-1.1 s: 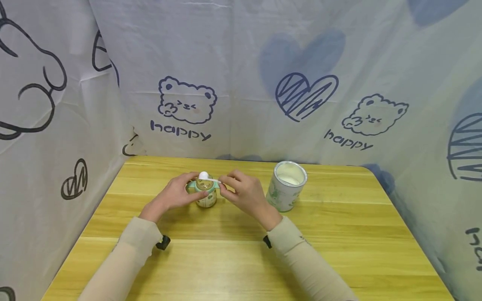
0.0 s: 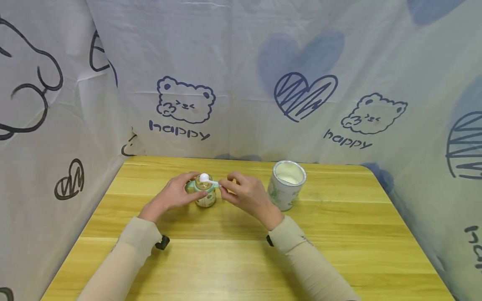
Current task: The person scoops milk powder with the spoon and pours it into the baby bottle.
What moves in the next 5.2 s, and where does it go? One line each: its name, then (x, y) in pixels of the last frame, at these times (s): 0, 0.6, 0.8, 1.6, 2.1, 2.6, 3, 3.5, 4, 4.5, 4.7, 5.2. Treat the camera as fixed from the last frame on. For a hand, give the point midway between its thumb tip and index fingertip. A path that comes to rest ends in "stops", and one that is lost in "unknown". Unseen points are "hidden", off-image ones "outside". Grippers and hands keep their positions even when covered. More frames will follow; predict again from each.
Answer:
white plastic measuring spoon: (211, 181) (211, 180) (212, 175) (209, 185) (210, 183) (218, 171) (230, 167) (263, 158) (290, 160) (298, 167) (296, 169) (295, 178)
right hand: (221, 184) (222, 180) (225, 175) (219, 189) (221, 187) (233, 170) (246, 163) (279, 157) (305, 161) (311, 167) (310, 168) (298, 173)

